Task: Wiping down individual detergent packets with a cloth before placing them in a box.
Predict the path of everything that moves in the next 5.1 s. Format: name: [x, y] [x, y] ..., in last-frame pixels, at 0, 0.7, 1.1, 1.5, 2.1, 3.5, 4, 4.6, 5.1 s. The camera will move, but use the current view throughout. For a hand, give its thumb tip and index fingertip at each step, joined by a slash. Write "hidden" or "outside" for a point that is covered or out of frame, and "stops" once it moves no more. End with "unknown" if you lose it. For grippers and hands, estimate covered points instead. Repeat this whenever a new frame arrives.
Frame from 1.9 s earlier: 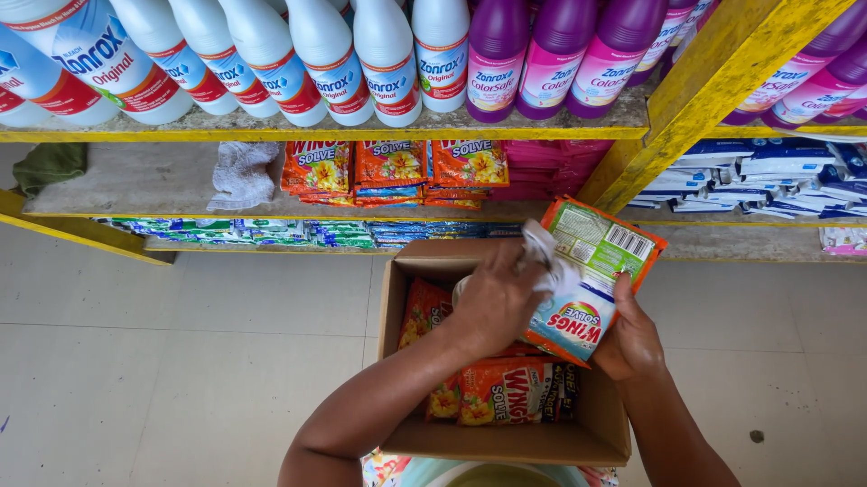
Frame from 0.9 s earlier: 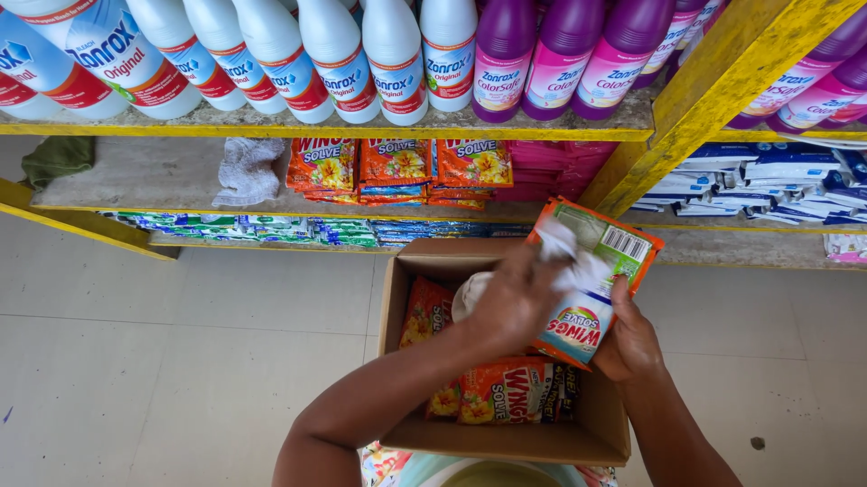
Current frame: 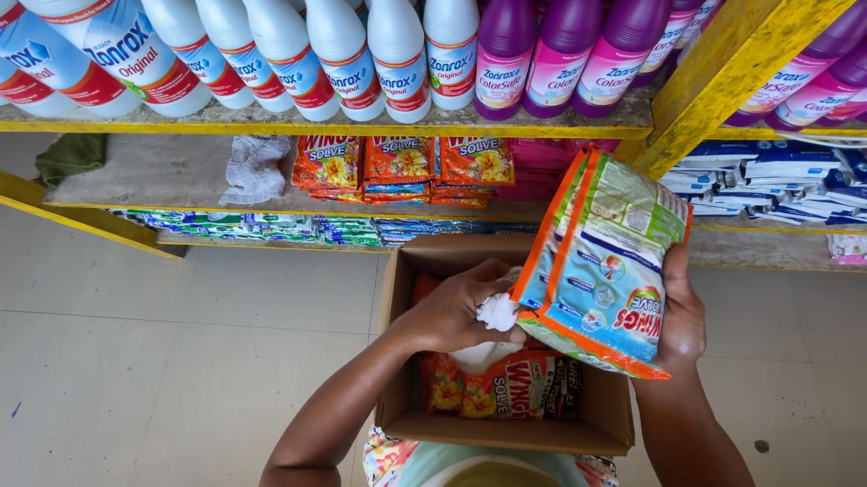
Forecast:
white wiping cloth: [493, 322] [457, 331] [486, 325] [523, 316] [482, 326] [572, 289] [475, 321] [492, 293] [482, 321]
strip of orange Wings detergent packets: [599, 268] [552, 323] [576, 328] [610, 305] [557, 272] [593, 316] [558, 275] [579, 309] [573, 319]
left hand: [523, 345]/[525, 305] [490, 339]/[493, 307] [533, 336]/[533, 294] [555, 364]/[543, 283] [620, 334]/[625, 276] [593, 319]/[598, 282] [603, 336]/[613, 308] [501, 295]/[517, 243] [506, 341]/[507, 312]
right hand: [690, 249]/[614, 241] [631, 292]/[581, 285] [691, 379]/[639, 339] [752, 331]/[630, 277] [660, 316]/[561, 264] [706, 308]/[598, 268] [691, 293]/[611, 272] [735, 294]/[615, 264] [712, 297]/[581, 260]

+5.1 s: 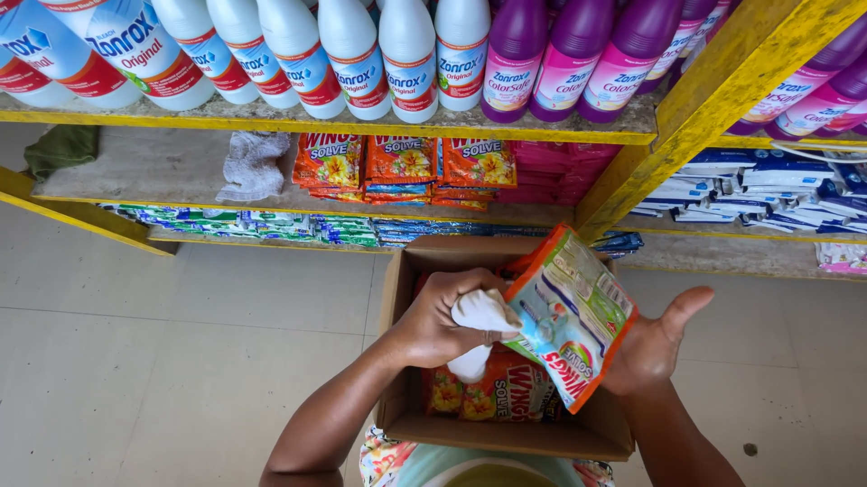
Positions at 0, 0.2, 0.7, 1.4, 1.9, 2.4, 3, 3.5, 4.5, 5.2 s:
white wiping cloth: [481, 319] [486, 309] [524, 273] [622, 334] [615, 329] [586, 336] [547, 336] [546, 335] [573, 289] [464, 296]
strip of orange Wings detergent packets: [572, 318] [563, 315] [596, 294] [541, 279] [547, 274] [559, 291] [592, 310] [590, 307] [590, 307] [576, 295]
left hand: [504, 340]/[506, 310] [521, 322]/[509, 291] [577, 308]/[543, 227] [627, 354]/[631, 286] [613, 332]/[637, 287] [592, 326]/[608, 277] [584, 293]/[575, 233] [581, 301]/[583, 243] [585, 284]/[591, 246] [467, 312]/[500, 246]
right hand: [709, 298]/[580, 260] [654, 348]/[562, 323] [615, 323]/[577, 281] [702, 294]/[590, 262] [690, 298]/[604, 269] [694, 300]/[594, 266] [707, 309]/[585, 258] [706, 309]/[585, 257] [704, 314]/[585, 260] [731, 303]/[622, 271]

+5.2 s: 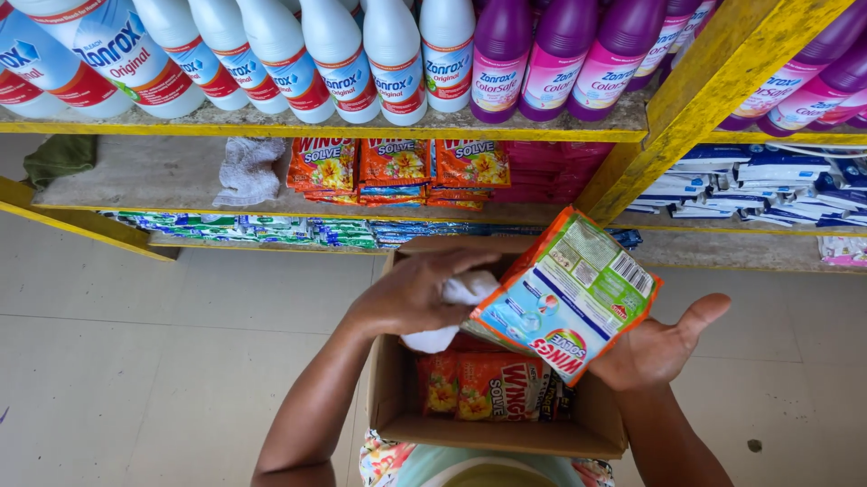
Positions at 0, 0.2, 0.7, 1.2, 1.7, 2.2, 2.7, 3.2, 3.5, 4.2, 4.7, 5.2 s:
white wiping cloth: [458, 298] [438, 334] [474, 336] [497, 303] [609, 301] [603, 296] [578, 288] [582, 290] [530, 290] [580, 276] [557, 274] [553, 277]
strip of orange Wings detergent packets: [569, 295] [564, 306] [572, 318] [569, 304] [526, 275] [528, 282] [565, 304] [572, 312] [575, 312] [581, 313] [574, 297] [577, 298]
left hand: [460, 314]/[493, 248] [454, 352]/[480, 306] [504, 323]/[504, 303] [524, 273]/[509, 242] [609, 337]/[630, 282] [587, 297]/[604, 265] [590, 289]/[586, 247] [585, 302]/[581, 254] [550, 262]/[539, 224] [593, 303]/[592, 262] [568, 286]/[568, 257] [566, 292]/[561, 261]
right hand: [723, 301]/[613, 271] [720, 294]/[618, 266] [714, 300]/[592, 264] [663, 329]/[572, 274] [707, 315]/[611, 273] [706, 317]/[593, 263] [704, 320]/[577, 260] [705, 321]/[579, 259] [716, 332]/[579, 257] [652, 299]/[588, 266] [660, 297]/[580, 260] [691, 313]/[578, 259]

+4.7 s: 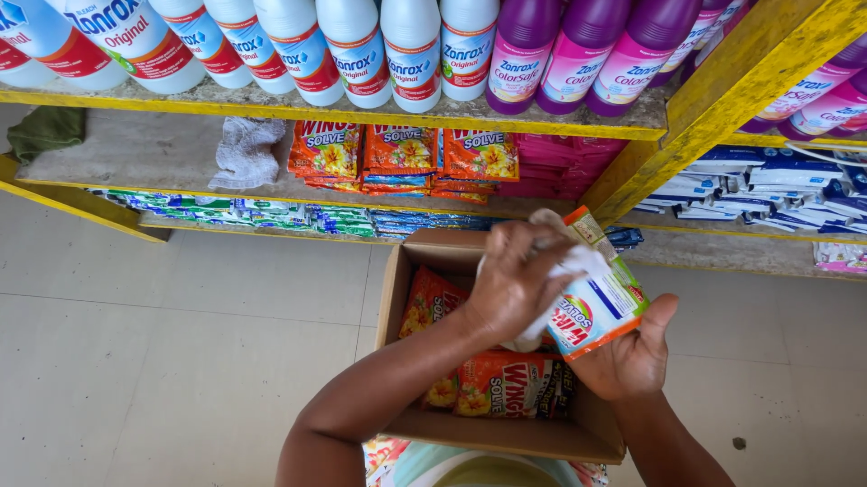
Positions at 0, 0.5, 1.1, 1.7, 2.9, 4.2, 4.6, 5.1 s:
white wiping cloth: [569, 271] [565, 274] [568, 276] [569, 272] [530, 306] [592, 306] [588, 289] [554, 294]
strip of orange Wings detergent packets: [585, 295] [588, 296] [597, 295] [589, 300] [571, 276] [564, 272] [589, 323] [561, 291]
left hand: [579, 283]/[582, 254] [577, 289]/[574, 257] [585, 301]/[588, 265] [576, 285]/[578, 252] [602, 341]/[618, 319] [619, 354]/[636, 337] [596, 310]/[605, 255] [599, 326]/[619, 302]
right hand: [674, 298]/[594, 258] [704, 315]/[591, 256] [717, 330]/[597, 255] [710, 321]/[584, 259] [705, 309]/[587, 277] [698, 301]/[619, 302] [710, 310]/[588, 254] [701, 309]/[599, 291]

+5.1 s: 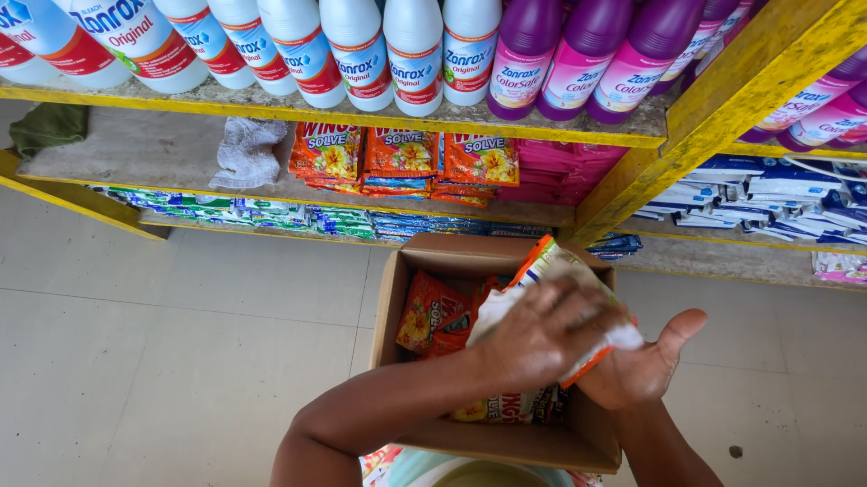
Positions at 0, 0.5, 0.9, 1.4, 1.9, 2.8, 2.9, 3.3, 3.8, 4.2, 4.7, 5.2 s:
white wiping cloth: [555, 300] [543, 292] [537, 301] [536, 300] [521, 308] [550, 279] [536, 265] [554, 265] [565, 280] [539, 316] [549, 280] [503, 328]
strip of orange Wings detergent packets: [562, 298] [563, 296] [557, 278] [559, 270] [561, 276] [586, 316] [597, 306] [586, 327] [578, 325] [567, 279] [586, 322] [554, 306]
left hand: [600, 334]/[621, 310] [602, 325]/[620, 302] [611, 349]/[632, 318] [604, 349]/[628, 321] [605, 343]/[624, 319] [565, 289]/[591, 260] [583, 307]/[605, 280] [586, 301]/[605, 274] [604, 318]/[620, 298] [604, 355]/[628, 329] [569, 384]/[615, 308] [493, 344]/[559, 308]
right hand: [703, 318]/[601, 298] [697, 314]/[613, 313] [702, 315]/[599, 293] [704, 319]/[623, 320] [703, 321]/[604, 314] [713, 323]/[592, 264] [718, 320]/[592, 269] [706, 320]/[582, 273] [698, 317]/[585, 289] [707, 317]/[598, 290] [709, 314]/[578, 274] [567, 370]/[585, 344]

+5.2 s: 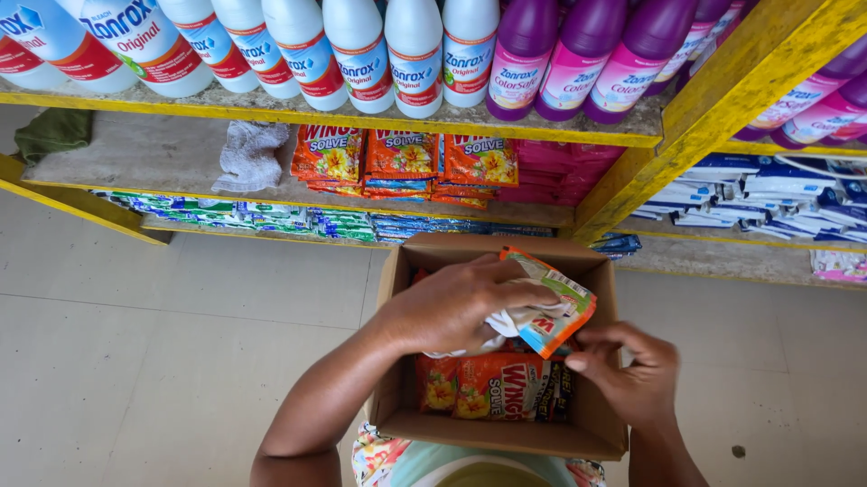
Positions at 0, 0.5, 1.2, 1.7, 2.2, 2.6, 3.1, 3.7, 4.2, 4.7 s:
white wiping cloth: [499, 322] [499, 265] [569, 249] [546, 252] [526, 236] [538, 227] [547, 231] [551, 233] [567, 232] [540, 219]
strip of orange Wings detergent packets: [549, 300] [576, 283] [595, 294] [595, 287] [586, 286] [587, 287] [601, 287] [594, 289] [587, 293] [576, 293]
left hand: [489, 338]/[552, 301] [511, 233]/[521, 176] [589, 272]/[598, 233] [596, 286]/[606, 255] [577, 265]/[590, 239] [576, 250]/[590, 225] [599, 263]/[610, 246] [603, 273]/[618, 255] [615, 276]/[623, 262] [588, 255]/[600, 228]
right hand: [563, 363]/[580, 337] [593, 284]/[550, 266] [640, 262]/[578, 253] [652, 259]/[582, 251] [648, 262]/[583, 249] [644, 257]/[583, 248] [669, 263]/[598, 247] [654, 267]/[584, 242] [644, 263]/[582, 250] [638, 259]/[571, 247]

